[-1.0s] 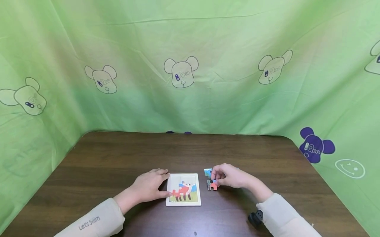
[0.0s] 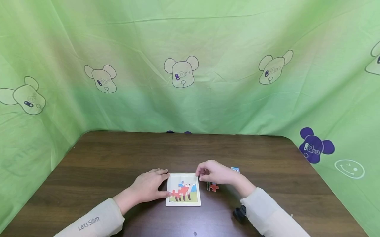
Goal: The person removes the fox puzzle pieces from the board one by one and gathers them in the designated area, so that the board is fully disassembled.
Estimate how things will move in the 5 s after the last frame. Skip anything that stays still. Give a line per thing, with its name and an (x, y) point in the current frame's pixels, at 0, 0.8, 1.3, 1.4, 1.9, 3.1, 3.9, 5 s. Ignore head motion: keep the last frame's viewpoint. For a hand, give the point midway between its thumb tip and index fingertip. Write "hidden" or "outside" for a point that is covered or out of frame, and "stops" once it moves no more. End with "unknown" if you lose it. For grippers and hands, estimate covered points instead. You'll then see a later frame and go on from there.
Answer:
red and blue fox torso puzzle piece: (184, 188) (184, 188) (184, 188) (184, 188) (184, 188) (183, 186) (201, 181) (227, 184)
right hand: (209, 179) (196, 184) (197, 184) (196, 184) (196, 183) (195, 181) (212, 175) (238, 178)

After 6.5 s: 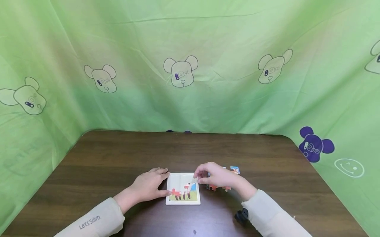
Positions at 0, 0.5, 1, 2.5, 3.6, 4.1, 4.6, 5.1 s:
white and blue fox chest puzzle piece: (191, 187) (191, 187) (191, 187) (191, 185) (207, 181) (222, 178) (236, 178) (241, 181)
right hand: (208, 180) (201, 185) (200, 187) (200, 183) (216, 179) (230, 176) (244, 176) (248, 179)

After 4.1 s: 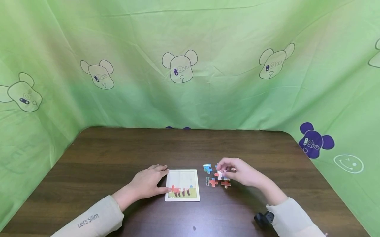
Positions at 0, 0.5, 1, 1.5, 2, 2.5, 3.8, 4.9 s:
white and blue fox chest puzzle piece: (222, 175) (235, 175) (241, 178) (242, 181) stops
right hand: (230, 173) (244, 173) (248, 176) (249, 178) (251, 176) (231, 175) (188, 185) (186, 189)

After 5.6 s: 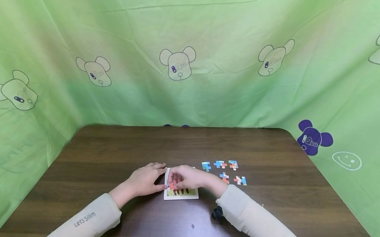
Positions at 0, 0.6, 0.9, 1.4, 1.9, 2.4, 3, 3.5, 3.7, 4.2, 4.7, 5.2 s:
red and green corner puzzle piece: (172, 190) (172, 190) (172, 190) (181, 188) (191, 187) (201, 189) (210, 192) (211, 190) (211, 191) (210, 194) stops
right hand: (183, 186) (184, 186) (185, 185) (192, 183) (202, 182) (212, 184) (220, 189) (221, 186) (222, 184) (209, 181) (194, 185) (194, 188)

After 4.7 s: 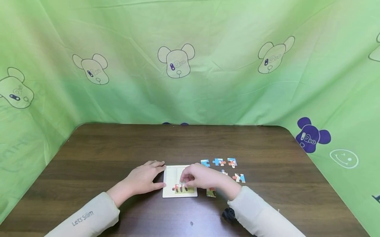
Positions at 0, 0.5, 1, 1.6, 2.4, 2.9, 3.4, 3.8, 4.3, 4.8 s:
puzzle piece with dark fox legs: (179, 189) (179, 189) (179, 189) (180, 189) (180, 191) (186, 192) (196, 188) (205, 188) (217, 189) (226, 192)
right hand: (194, 184) (194, 187) (195, 187) (194, 187) (194, 188) (200, 188) (211, 185) (219, 186) (231, 186) (239, 189)

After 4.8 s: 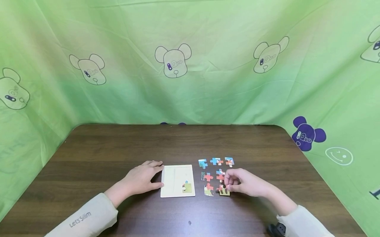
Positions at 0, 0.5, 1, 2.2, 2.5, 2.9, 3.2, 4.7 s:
right hand: (237, 188) (238, 187) (238, 183) (201, 181) (197, 184) (196, 189) (195, 189) (200, 185)

